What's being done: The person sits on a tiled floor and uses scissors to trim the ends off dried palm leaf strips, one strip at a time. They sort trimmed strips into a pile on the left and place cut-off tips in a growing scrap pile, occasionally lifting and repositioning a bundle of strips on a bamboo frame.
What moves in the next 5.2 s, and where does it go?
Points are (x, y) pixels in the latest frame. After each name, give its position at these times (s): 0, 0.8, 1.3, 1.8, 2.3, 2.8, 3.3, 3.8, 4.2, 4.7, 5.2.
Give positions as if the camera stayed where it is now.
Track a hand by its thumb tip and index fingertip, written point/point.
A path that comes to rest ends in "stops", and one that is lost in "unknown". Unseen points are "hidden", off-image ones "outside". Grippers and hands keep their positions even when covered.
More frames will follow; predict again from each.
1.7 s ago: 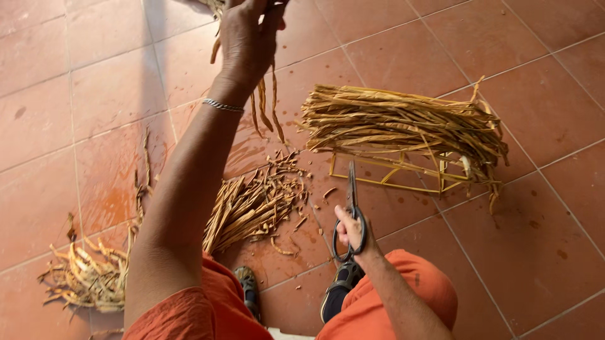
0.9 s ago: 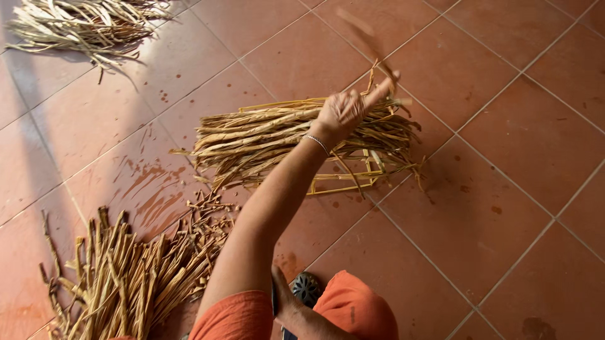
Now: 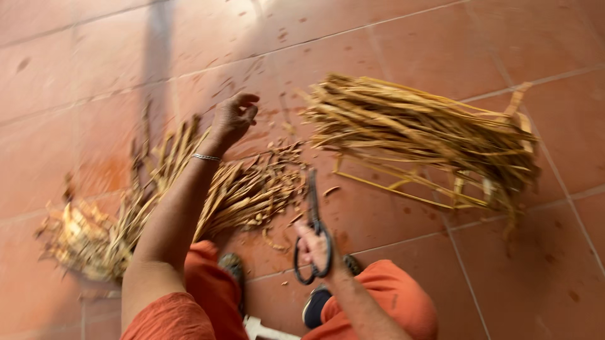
black-handled metal scissors: (314, 225) (295, 203) (292, 201) (284, 191) (272, 190) (271, 189) (282, 187) (283, 183) (285, 181) (285, 178) (257, 198)
small bunch of dried leaf strips: hidden hidden (200, 210) (198, 184) (195, 199) (213, 203) (212, 202) (231, 213) (234, 208) (233, 210) (207, 196)
left hand: (256, 109)/(258, 100) (223, 220)/(207, 211) (216, 208)/(209, 202) (203, 180)/(207, 179) (204, 192)/(217, 176) (225, 206)/(232, 191) (219, 201)/(233, 197) (232, 216)/(236, 208) (240, 209)/(239, 208) (243, 215)/(250, 205) (216, 190)/(220, 187)
right hand: (301, 225)/(301, 229) (284, 211)/(286, 216) (279, 209)/(282, 214) (268, 200)/(274, 201) (275, 198)/(266, 186) (271, 200)/(268, 182) (271, 189)/(270, 194) (252, 205)/(269, 190) (263, 201)/(268, 181) (259, 202)/(268, 179) (257, 204)/(254, 196)

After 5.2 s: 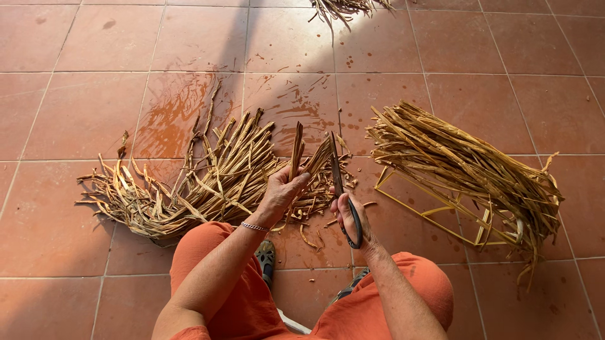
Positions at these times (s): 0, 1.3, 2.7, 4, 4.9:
black-handled metal scissors: (339, 191) (344, 189) (362, 182) (408, 180) (477, 208)
small bunch of dried leaf strips: (295, 179) (298, 179) (316, 201) (300, 189) (350, 204)
left hand: (306, 175)/(306, 175) (310, 183)/(311, 182) (325, 197)/(324, 196) (317, 210)/(321, 213) (259, 184)/(266, 184)
right hand: (345, 195)/(330, 190) (346, 193)/(332, 197) (336, 194)/(339, 187) (375, 182)/(378, 175) (449, 212)/(457, 201)

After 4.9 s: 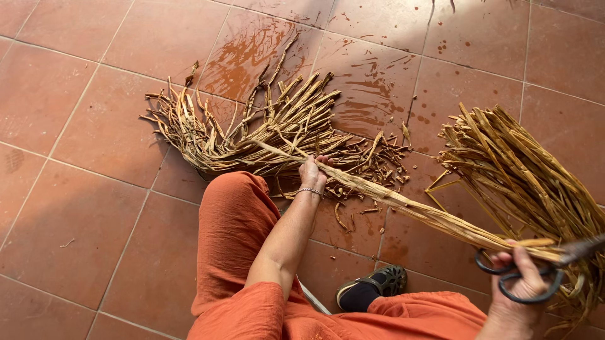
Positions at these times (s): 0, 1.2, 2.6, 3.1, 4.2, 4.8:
black-handled metal scissors: (558, 257) (445, 216) (434, 225) (421, 228) (430, 217) (449, 219)
small bunch of dried leaf strips: (402, 203) (370, 153) (365, 185) (345, 153) (358, 162) (422, 214)
left hand: (309, 153)/(316, 155) (369, 158)/(379, 159) (375, 193)/(383, 188) (354, 149)/(365, 151) (357, 158)/(362, 169) (401, 238)/(413, 197)
right hand: (520, 250)/(534, 241) (450, 224)/(428, 219) (429, 231)/(426, 222) (444, 239)/(401, 229) (423, 219)/(406, 216) (419, 216)/(432, 214)

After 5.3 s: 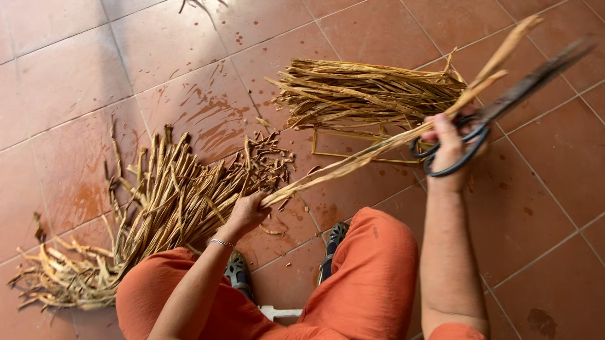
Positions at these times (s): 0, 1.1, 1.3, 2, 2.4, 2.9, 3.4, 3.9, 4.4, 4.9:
black-handled metal scissors: (484, 116) (503, 127) (475, 152) (416, 123) (311, 146) (306, 148) (300, 149) (299, 150) (305, 150) (307, 151)
small bunch of dried leaf strips: (364, 157) (373, 88) (372, 89) hidden hidden hidden hidden hidden hidden hidden
left hand: (270, 208)/(268, 202) (317, 93)/(321, 89) (320, 93)/(325, 86) (193, 171)/(192, 169) (196, 212)/(196, 209) (223, 207)/(215, 197) (170, 195)/(165, 187) (163, 285)/(138, 288) (199, 186)/(179, 177) (221, 207)/(217, 209)
right hand: (442, 114)/(459, 104) (490, 120)/(488, 127) (463, 148)/(462, 152) (421, 137)/(397, 139) (309, 152)/(303, 157) (301, 158)/(300, 162) (294, 159)/(295, 162) (293, 160)/(294, 162) (299, 159)/(300, 161) (301, 161)/(301, 163)

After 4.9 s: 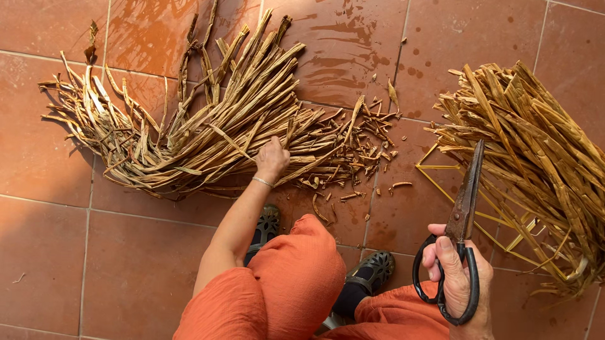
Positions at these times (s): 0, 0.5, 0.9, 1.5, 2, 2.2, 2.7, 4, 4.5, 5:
black-handled metal scissors: (458, 229) (464, 245) (475, 255) (534, 249) (530, 254) (521, 244) (480, 231) (542, 284) (517, 278) (448, 262)
small bunch of dried leaf strips: hidden (276, 137) (289, 138) (387, 231) (401, 254) (395, 247) (362, 238) (380, 190) (361, 176) (330, 197)
left hand: (282, 152)/(278, 150) (338, 138)/(338, 134) (353, 130)/(350, 128) (417, 225)/(419, 226) (420, 247)/(432, 246) (410, 241)/(423, 245) (414, 228)/(409, 225) (292, 91)/(305, 90) (262, 55)/(275, 54) (271, 43)/(288, 42)
right hand: (443, 239)/(433, 229) (452, 254)/(439, 242) (462, 264)/(449, 252) (479, 234)/(494, 224) (467, 247)/(496, 240) (459, 240)/(485, 232) (430, 235)/(447, 222) (493, 285)/(505, 270) (478, 286)/(488, 272) (427, 269)/(437, 256)

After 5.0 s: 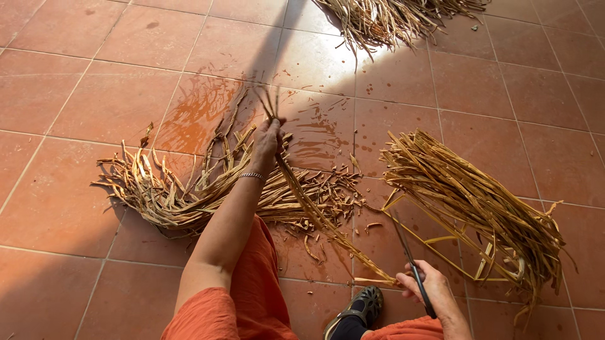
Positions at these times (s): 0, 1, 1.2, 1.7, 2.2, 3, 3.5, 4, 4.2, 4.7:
black-handled metal scissors: (414, 268) (376, 239) (390, 234) (374, 232) (390, 224) (383, 216) (415, 213) (443, 220) (467, 230) (602, 332)
small bunch of dried leaf strips: (317, 215) (342, 202) (342, 195) (327, 176) (334, 194) (358, 204) (369, 230) (379, 228) (383, 233) (466, 266)
left hand: (278, 119)/(286, 120) (356, 202)/(347, 202) (351, 197)/(346, 194) (338, 171)/(346, 175) (341, 191)/(343, 202) (372, 180)/(381, 176) (374, 232)/(378, 208) (350, 247)/(351, 239) (338, 245)/(339, 240) (361, 237)/(360, 233)
right hand: (400, 275)/(407, 268) (365, 240)/(371, 232) (383, 240)/(378, 236) (392, 241)/(359, 233) (402, 235)/(373, 224) (352, 228)/(368, 213) (379, 220)/(392, 216) (404, 222)/(415, 214) (426, 230)/(439, 222) (550, 292)/(569, 302)

